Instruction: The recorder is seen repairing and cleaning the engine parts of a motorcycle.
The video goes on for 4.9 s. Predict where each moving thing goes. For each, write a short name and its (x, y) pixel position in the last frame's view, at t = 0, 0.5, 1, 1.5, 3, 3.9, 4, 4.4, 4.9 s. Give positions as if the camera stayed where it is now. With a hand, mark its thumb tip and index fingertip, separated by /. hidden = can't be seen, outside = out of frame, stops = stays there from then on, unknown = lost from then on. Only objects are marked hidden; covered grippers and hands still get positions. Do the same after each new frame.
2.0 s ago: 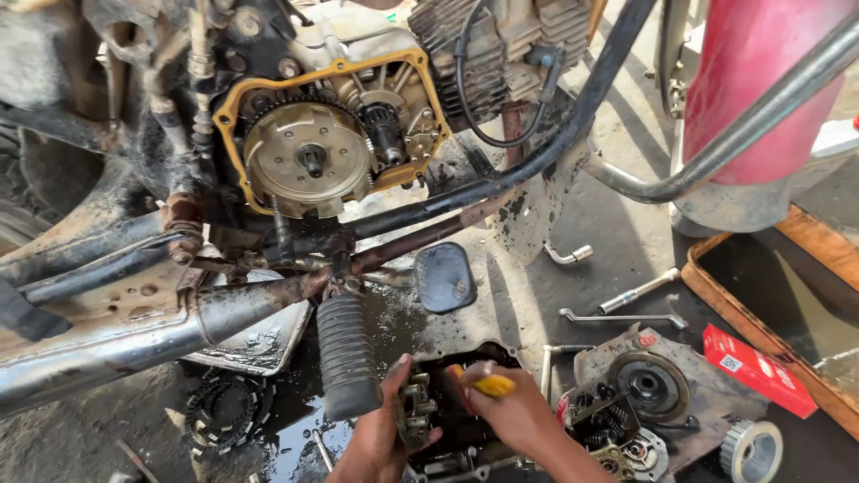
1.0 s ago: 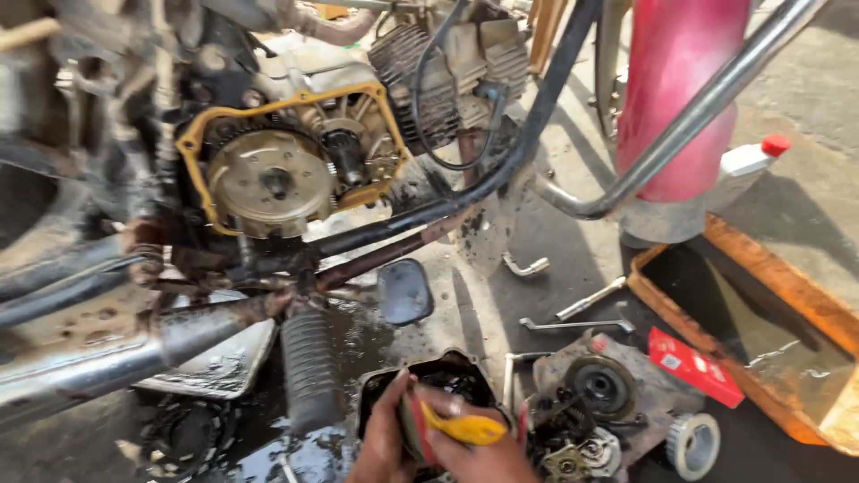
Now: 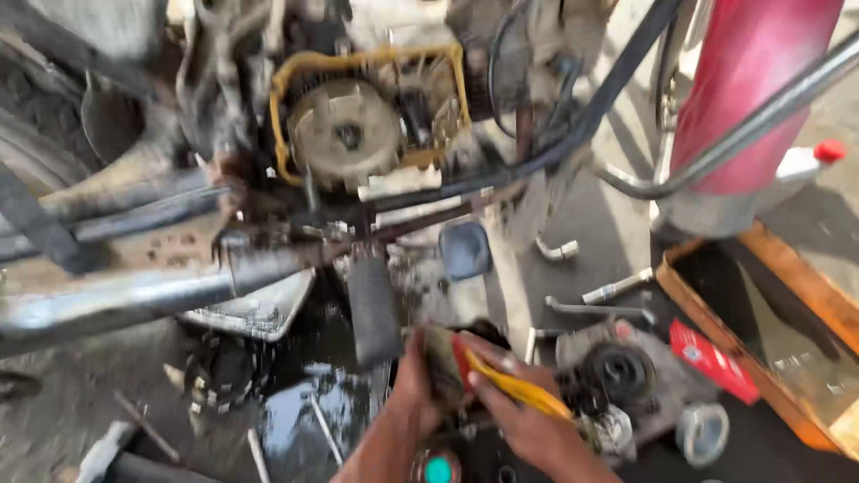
yellow-handled paintbrush: (494, 378) (500, 384) (500, 376) (517, 369) (496, 392) (503, 375) (497, 363) (534, 328) (487, 369)
round metal clutch pressure plate: (440, 369) (452, 393) (451, 396) (444, 391) (446, 394) (452, 395) (457, 375) (458, 375) (437, 377)
left hand: (417, 335)/(452, 347) (433, 359)/(462, 378) (432, 342)/(472, 367) (424, 347)/(468, 370) (424, 337)/(460, 350) (440, 332)/(477, 348) (441, 334)/(477, 350) (431, 331)/(467, 348) (423, 337)/(454, 342)
right hand: (482, 400)/(469, 369) (487, 392)/(475, 359) (498, 385)/(484, 355) (523, 390)/(514, 376) (482, 391)/(481, 372) (484, 392)/(466, 365) (491, 384)/(471, 352) (512, 345)/(509, 319) (487, 363)/(482, 352)

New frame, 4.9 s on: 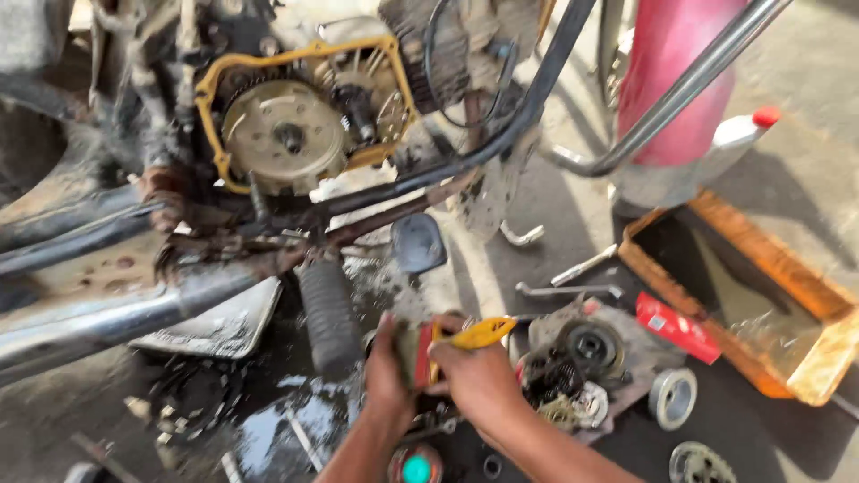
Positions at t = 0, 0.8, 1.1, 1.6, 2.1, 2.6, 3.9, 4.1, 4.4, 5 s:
yellow-handled paintbrush: (454, 343) (493, 306) (454, 385) (471, 306) (503, 297) (466, 381) (487, 336) (501, 327) (456, 362) (403, 395)
round metal clutch pressure plate: (405, 357) (425, 364) (401, 351) (418, 367) (422, 364) (404, 342) (410, 331) (402, 341) (386, 337) (379, 333)
left hand: (387, 319)/(421, 320) (403, 323)/(428, 333) (367, 310)/(407, 322) (385, 312)/(441, 333) (385, 307)/(444, 325) (372, 311)/(417, 310) (381, 310)/(402, 314) (387, 319)/(387, 317) (336, 316)/(355, 311) (318, 312)/(357, 305)
right hand: (452, 338)/(448, 327) (459, 315)/(449, 323) (443, 395)/(433, 355) (471, 329)/(444, 307) (484, 318)/(461, 297) (452, 389)/(439, 344) (464, 344)/(457, 311) (484, 328)/(484, 304) (433, 364)/(425, 339) (407, 395)/(384, 381)

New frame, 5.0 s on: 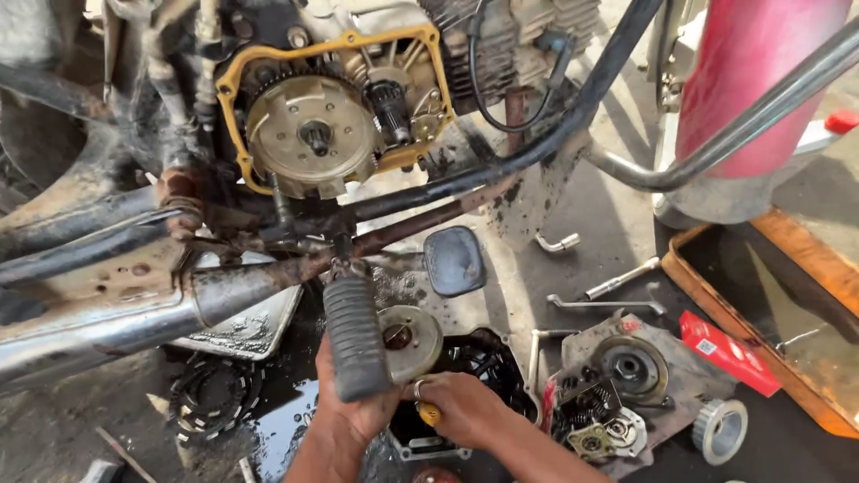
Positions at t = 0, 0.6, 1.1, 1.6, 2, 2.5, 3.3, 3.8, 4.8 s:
yellow-handled paintbrush: (427, 409) (461, 398) (537, 367) (477, 430) (481, 440) (499, 372) (534, 322) (491, 422) (539, 353)
round metal clutch pressure plate: (405, 343) (412, 348) (422, 368) (444, 358) (441, 374) (450, 394) (446, 388) (430, 367) (459, 377)
left hand: (343, 316)/(383, 312) (370, 319)/(405, 309) (394, 333)/(429, 337) (407, 332)/(452, 337) (408, 330)/(457, 341) (423, 339)/(472, 361) (419, 337)/(468, 355) (398, 335)/(442, 337) (430, 334)/(473, 343)
right hand: (431, 410)/(407, 392) (463, 416)/(438, 395) (522, 365)/(516, 325) (448, 424)/(434, 387) (476, 447)/(461, 414) (479, 380)/(466, 346) (501, 335)/(488, 299) (464, 425)/(452, 384) (526, 368)/(509, 336)

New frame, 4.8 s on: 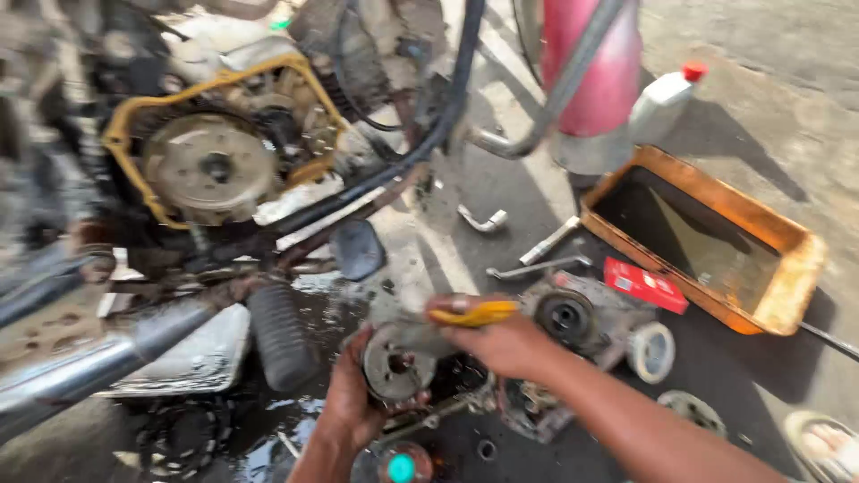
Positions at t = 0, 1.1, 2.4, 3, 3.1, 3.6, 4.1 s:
yellow-handled paintbrush: (456, 319) (485, 352) (492, 402) (451, 309) (457, 311) (439, 420) (440, 398)
round metal clutch pressure plate: (400, 362) (378, 344) (408, 353) (402, 357) (407, 359) (403, 352) (401, 347)
left hand: (364, 330)/(409, 329) (335, 326)/(382, 314) (362, 330)/(409, 327) (356, 322)/(407, 327) (353, 321)/(406, 327) (368, 328)/(404, 342) (364, 319)/(408, 322)
right hand: (447, 335)/(428, 312) (465, 366)/(458, 347) (476, 400)/(450, 368) (445, 322)/(423, 301) (430, 321)/(415, 293) (426, 419)/(397, 381) (421, 387)/(392, 353)

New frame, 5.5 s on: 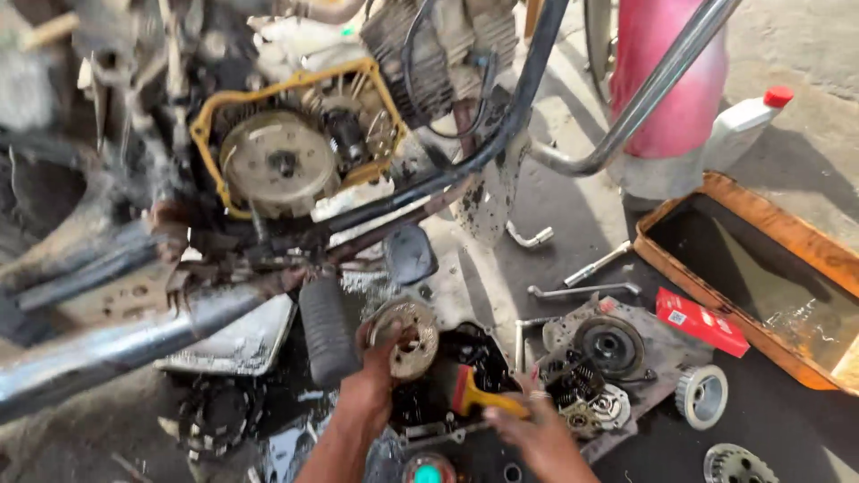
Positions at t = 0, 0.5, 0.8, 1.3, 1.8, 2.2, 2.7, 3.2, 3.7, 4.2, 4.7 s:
round metal clutch pressure plate: (404, 339) (404, 349) (400, 369) (456, 354) (448, 351) (442, 350) (436, 343) (440, 350) (435, 344) (436, 344) (441, 348)
green-capped plastic bottle of amber liquid: (428, 471) (529, 465) (647, 459) outside hidden outside outside hidden hidden hidden hidden
left hand: (398, 329)/(381, 317) (392, 337)/(393, 324) (385, 355)/(387, 350) (428, 336)/(428, 328) (431, 334)/(426, 320) (424, 329)/(433, 327) (433, 328)/(438, 324) (425, 325)/(412, 322) (420, 332)/(424, 318) (418, 330)/(421, 314) (413, 322)/(417, 313)

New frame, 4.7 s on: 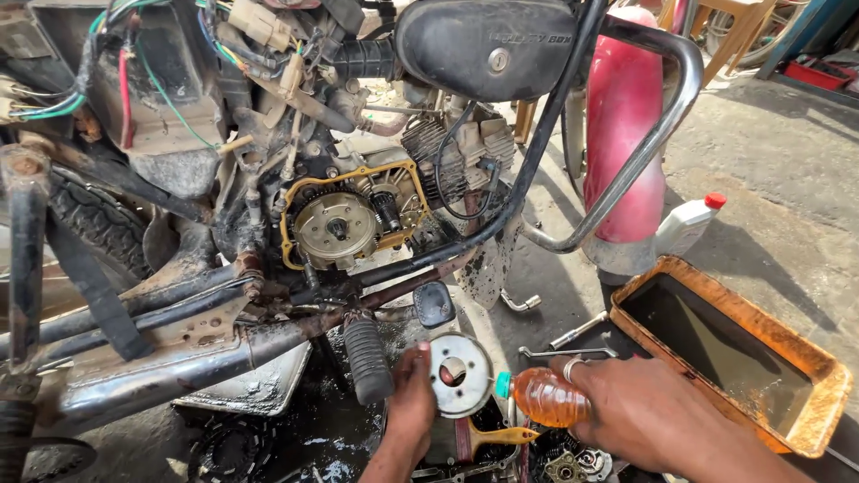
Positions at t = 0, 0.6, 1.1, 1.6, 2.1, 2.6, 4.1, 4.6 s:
round metal clutch pressure plate: (455, 374) (457, 380) (442, 357) (456, 378) (446, 370) (450, 360) (469, 361) (461, 360)
green-capped plastic bottle of amber liquid: (546, 397) (549, 393) (560, 391) (563, 396) (548, 390) (579, 386) (574, 374) (584, 371)
left hand: (433, 350)/(435, 345) (440, 358)/(433, 346) (434, 351)/(421, 339) (445, 355)/(445, 353) (439, 359)/(436, 351) (443, 356)/(437, 346) (458, 369)/(459, 354) (426, 345)/(435, 339)
right hand: (587, 424)/(567, 373) (583, 429)/(576, 387) (588, 424)/(585, 386) (599, 411)/(579, 372) (585, 394)/(578, 369) (616, 426)/(617, 391) (606, 408)/(602, 364) (615, 408)/(611, 365)

